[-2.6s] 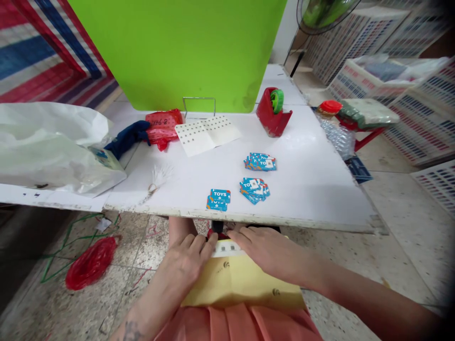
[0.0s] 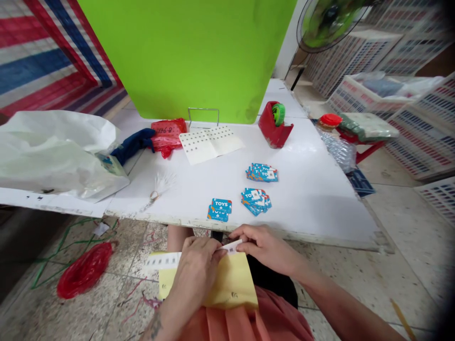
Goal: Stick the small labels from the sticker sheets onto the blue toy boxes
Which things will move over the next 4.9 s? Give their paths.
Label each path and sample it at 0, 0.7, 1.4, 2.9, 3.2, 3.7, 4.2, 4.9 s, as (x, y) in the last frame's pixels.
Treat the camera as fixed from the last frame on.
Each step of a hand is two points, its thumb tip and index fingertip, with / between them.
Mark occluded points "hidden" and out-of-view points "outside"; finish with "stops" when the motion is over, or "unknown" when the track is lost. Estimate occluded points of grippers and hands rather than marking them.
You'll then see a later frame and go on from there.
yellow sticker backing sheet: (215, 278) (214, 280) (199, 257) (181, 249) (191, 253) (207, 260) (224, 267) (219, 263)
blue TOYS card: (222, 205) (222, 205) (222, 205) (217, 209) (222, 205) (229, 197) (237, 190) (252, 195)
small white label: (231, 248) (224, 246) (228, 202) hidden hidden hidden hidden hidden
left hand: (220, 248)/(222, 254) (214, 241)/(214, 255) (226, 232)/(228, 226) (232, 243)/(231, 235) unknown
right hand: (240, 245)/(231, 240) (235, 241)/(229, 245) (228, 199)/(228, 202) unknown

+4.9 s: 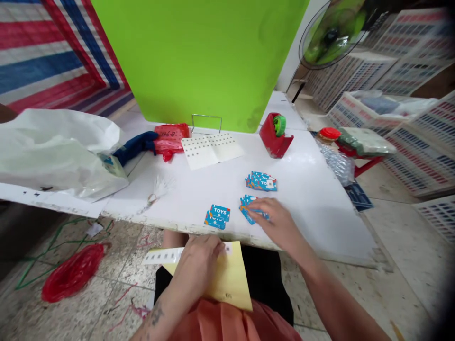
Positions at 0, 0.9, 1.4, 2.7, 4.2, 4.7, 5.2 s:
yellow sticker backing sheet: (213, 273) (191, 265) (195, 256) (199, 273) (206, 276) (216, 276) (224, 285)
blue TOYS card: (220, 213) (220, 213) (219, 212) (257, 203) (270, 201) (279, 226) (284, 228)
small white label: (227, 249) (227, 215) (224, 212) (262, 205) hidden hidden (290, 227)
left hand: (217, 244)/(221, 253) (214, 240)/(217, 245) (219, 239)/(224, 239) (215, 256)/(220, 263) (218, 252)/(221, 261) (223, 246)/(227, 254) (227, 245)/(227, 252)
right hand: (250, 212)/(245, 210) (232, 212)/(232, 216) (227, 208)/(226, 210) (261, 200)/(260, 201) (270, 202)/(269, 201) (266, 224)/(262, 222) (247, 243)/(241, 247)

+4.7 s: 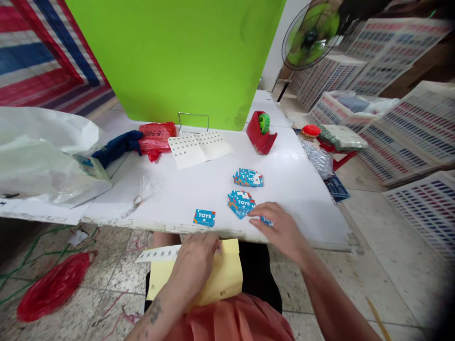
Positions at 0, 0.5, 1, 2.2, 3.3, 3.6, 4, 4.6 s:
yellow sticker backing sheet: (206, 273) (213, 280) (220, 284) (229, 251) (225, 271) (226, 270) (219, 270) (215, 276)
blue TOYS card: (244, 203) (244, 203) (244, 203) (243, 204) (270, 216) (273, 208) stops
small white label: hidden (223, 246) (225, 242) (249, 201) (277, 217) (277, 214) (277, 209) (277, 209)
small white label: hidden hidden hidden hidden hidden hidden (230, 243) (215, 244)
left hand: (213, 243)/(217, 250) (217, 241)/(217, 249) (216, 235)/(215, 249) (248, 231)/(250, 230) (231, 252)/(236, 260) (224, 247)/(230, 253) (214, 242)/(214, 252) (204, 238)/(203, 253)
right hand: (253, 219)/(250, 217) (236, 238)/(230, 242) (234, 244)/(226, 240) (251, 199)/(251, 202) (274, 215)/(276, 207) (265, 221)/(264, 214) (242, 236)/(234, 233) (229, 239)/(223, 243)

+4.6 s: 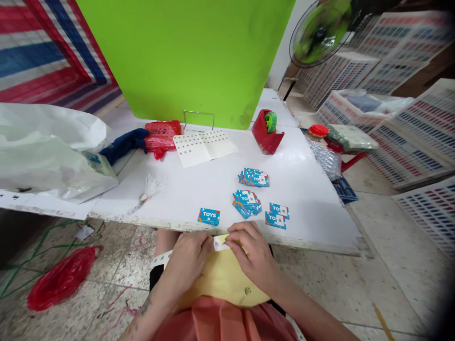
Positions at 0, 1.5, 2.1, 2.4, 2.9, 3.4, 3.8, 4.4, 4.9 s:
yellow sticker backing sheet: (219, 275) (214, 267) (217, 271) (216, 270) (219, 270) (219, 270) (220, 270) (221, 273) (215, 275)
blue TOYS card: (209, 216) (209, 216) (209, 216) (215, 212) (226, 207) (218, 207) (264, 202) (279, 219) (279, 219)
small white label: (220, 242) (215, 215) (220, 217) (220, 212) (230, 208) (252, 206) (268, 204) (284, 219) (284, 219)
left hand: (209, 237)/(207, 251) (213, 240)/(215, 241) (218, 251)/(221, 251) (216, 252)/(218, 252) (216, 251)/(219, 251) (216, 243)/(217, 242) (216, 254)/(218, 256) (213, 243)/(216, 249) (210, 239)/(206, 254)
right hand: (234, 239)/(228, 242) (216, 211)/(215, 213) (222, 211)/(221, 214) (220, 211)/(222, 213) (229, 207)/(233, 208) (223, 207)/(224, 210) (268, 202)/(267, 203) (229, 240)/(222, 238) (226, 246)/(215, 240)

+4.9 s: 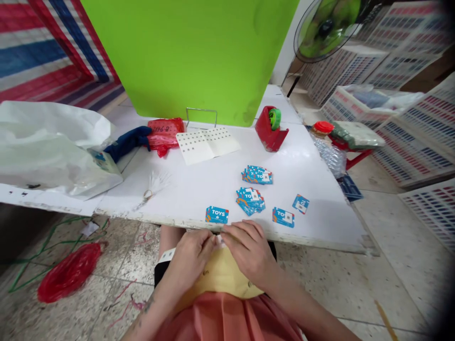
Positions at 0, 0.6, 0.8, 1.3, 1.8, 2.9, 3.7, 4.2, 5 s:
yellow sticker backing sheet: (219, 271) (223, 266) (222, 264) (220, 262) (222, 266) (223, 262) (215, 270) (213, 271) (217, 268)
blue TOYS card: (218, 215) (218, 215) (218, 215) (218, 215) (220, 210) (283, 215) stops
small white label: (220, 239) (224, 217) (222, 215) (222, 215) (224, 212) hidden (287, 219) stops
small white label: hidden hidden hidden hidden hidden hidden (217, 243) (217, 247) (221, 234)
left hand: (214, 236)/(210, 251) (219, 244)/(222, 247) (219, 243)/(220, 247) (220, 239)/(222, 240) (219, 249)/(223, 250) (220, 241)/(220, 250) (217, 243)/(215, 251) (213, 249)/(215, 254) (208, 239)/(208, 249)
right hand: (229, 243)/(218, 237) (229, 210)/(229, 215) (226, 210)/(226, 214) (226, 209)/(225, 213) (229, 209)/(228, 209) (278, 212)/(273, 206) (228, 240)/(220, 239) (227, 242)/(218, 240) (228, 231)/(226, 234)

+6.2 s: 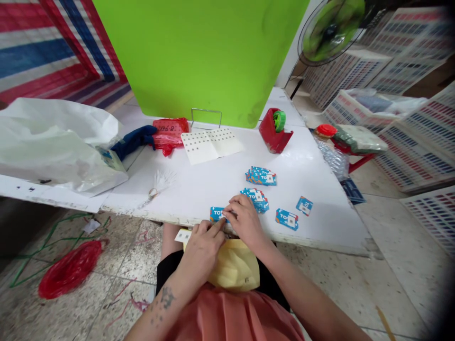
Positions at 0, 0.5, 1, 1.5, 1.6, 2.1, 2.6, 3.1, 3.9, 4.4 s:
blue TOYS card: (220, 214) (225, 209) (244, 210) (257, 205) (275, 204) (290, 217) stops
small white label: (226, 215) (231, 211) (248, 213) (261, 207) (280, 207) (294, 218) stops
small white label: hidden hidden hidden hidden hidden hidden (225, 244) (227, 237) (226, 214) (225, 215)
left hand: (221, 241)/(223, 243) (218, 247)/(223, 246) (223, 248)/(227, 250) (225, 247)/(226, 254) (223, 245)/(224, 252) (225, 238)/(227, 247) (216, 237)/(215, 250) (210, 237)/(211, 248) (222, 242)/(225, 248) (220, 241)/(225, 244)
right hand: (227, 210)/(225, 213) (232, 207)/(234, 210) (245, 208)/(248, 209) (261, 206)/(262, 206) (279, 205)/(277, 204) (242, 238)/(233, 234) (234, 241)/(225, 240) (235, 233)/(232, 236) (230, 209)/(229, 214) (227, 211)/(226, 214)

